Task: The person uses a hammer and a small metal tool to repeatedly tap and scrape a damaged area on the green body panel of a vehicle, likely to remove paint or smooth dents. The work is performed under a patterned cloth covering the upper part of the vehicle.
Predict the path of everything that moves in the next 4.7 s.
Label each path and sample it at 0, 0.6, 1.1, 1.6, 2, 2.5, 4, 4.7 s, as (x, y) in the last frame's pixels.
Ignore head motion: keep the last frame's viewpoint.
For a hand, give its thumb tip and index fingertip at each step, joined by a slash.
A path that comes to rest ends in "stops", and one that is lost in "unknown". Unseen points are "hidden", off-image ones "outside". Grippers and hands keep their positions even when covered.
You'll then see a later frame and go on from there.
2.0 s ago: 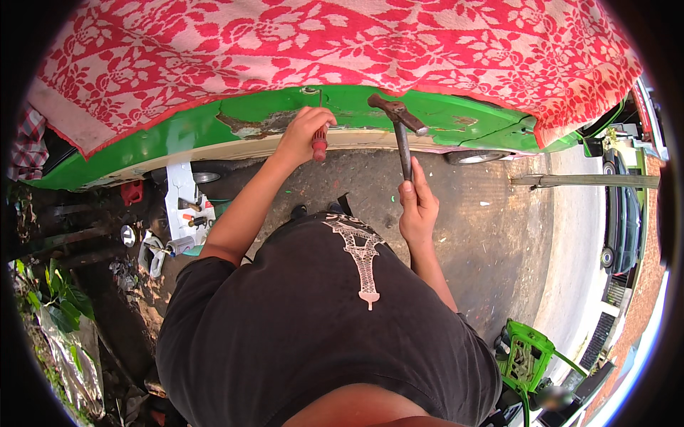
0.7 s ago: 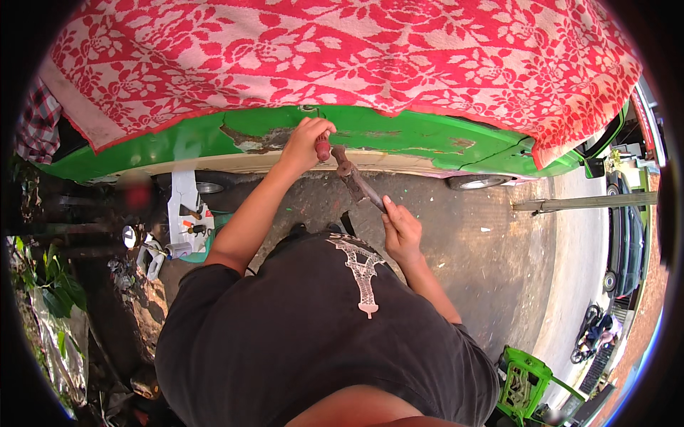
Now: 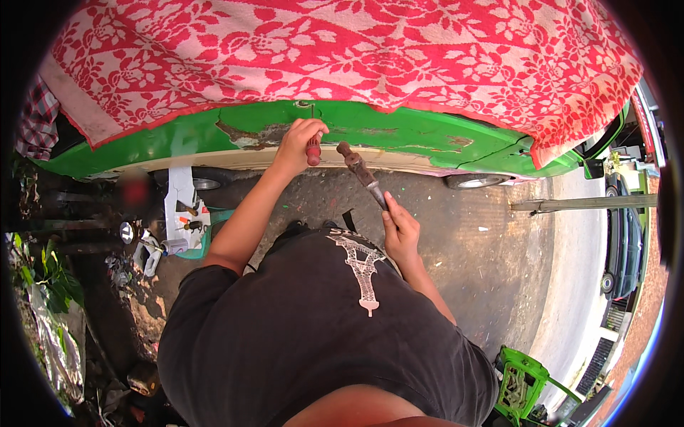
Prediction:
metal hammer: (370, 184) (369, 183) (359, 191) (404, 168) (388, 159) (409, 160) (421, 171) (436, 174)
red-handled screwdriver: (313, 146) (315, 146) (324, 138) (335, 119) (343, 114) (358, 118) (360, 140) (357, 129)
left hand: (316, 145)/(323, 130) (320, 140)/(325, 128) (323, 141)/(330, 126) (331, 121)/(336, 116) (338, 117)/(341, 115) (345, 119)/(346, 117) (349, 133)/(359, 128) (346, 130)/(355, 125)
right hand: (384, 211)/(386, 191) (384, 211)/(386, 191) (377, 213)/(377, 194) (394, 195)/(401, 175) (397, 193)/(406, 172) (409, 197)/(418, 177) (417, 207)/(424, 188) (413, 202)/(422, 184)

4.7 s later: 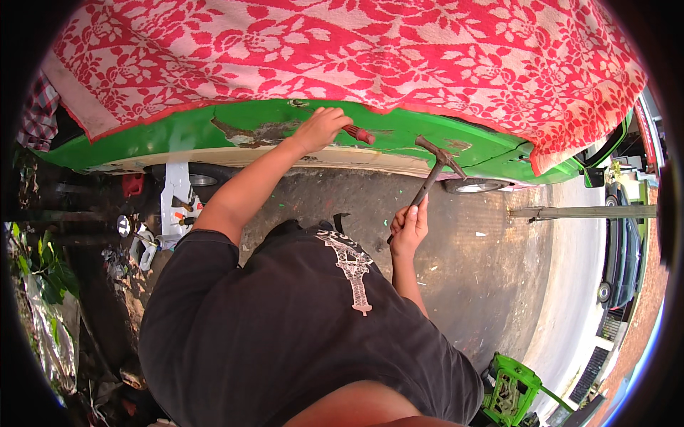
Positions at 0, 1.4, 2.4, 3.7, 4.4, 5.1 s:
metal hammer: (431, 178) (410, 161) (391, 171) (360, 102) (382, 129) (374, 166)
red-handled screwdriver: (352, 130) (289, 145) (293, 141) (302, 78) (287, 129) (293, 143)
left hand: (340, 131)/(349, 126) (304, 137)/(301, 139) (306, 133)/(300, 133) (312, 87)/(309, 93) (302, 126)/(295, 123) (306, 138)/(298, 133)
right hand: (406, 206)/(416, 188) (404, 197)/(409, 178) (376, 213)/(388, 192) (368, 144)/(374, 119) (379, 174)/(389, 150) (366, 209)/(379, 187)

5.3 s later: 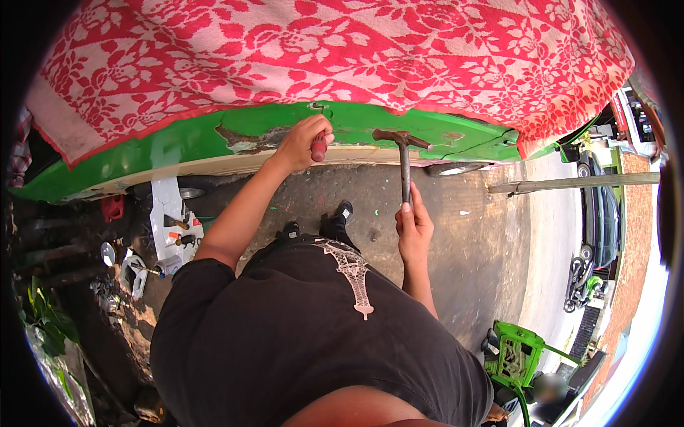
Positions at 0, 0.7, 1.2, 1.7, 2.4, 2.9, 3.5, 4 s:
metal hammer: (405, 163) (397, 149) (390, 140) (393, 143) (399, 167) (386, 164) (344, 182) (389, 176)
red-handled screwdriver: (318, 143) (317, 130) (324, 105) (300, 105) (297, 128) (308, 137) (305, 135) (306, 151)
left hand: (332, 139)/(324, 134) (330, 128)/(323, 127) (335, 111)/(329, 110) (319, 105)/(315, 112) (316, 122)/(311, 125) (324, 129)/(317, 132) (321, 133)/(315, 131) (322, 142)/(317, 140)
right hand: (403, 205)/(410, 183) (398, 194)/(405, 171) (393, 190)/(400, 164) (395, 191)/(404, 165) (398, 210)/(403, 189) (390, 209)/(397, 186) (366, 215)/(367, 195) (387, 215)/(383, 206)

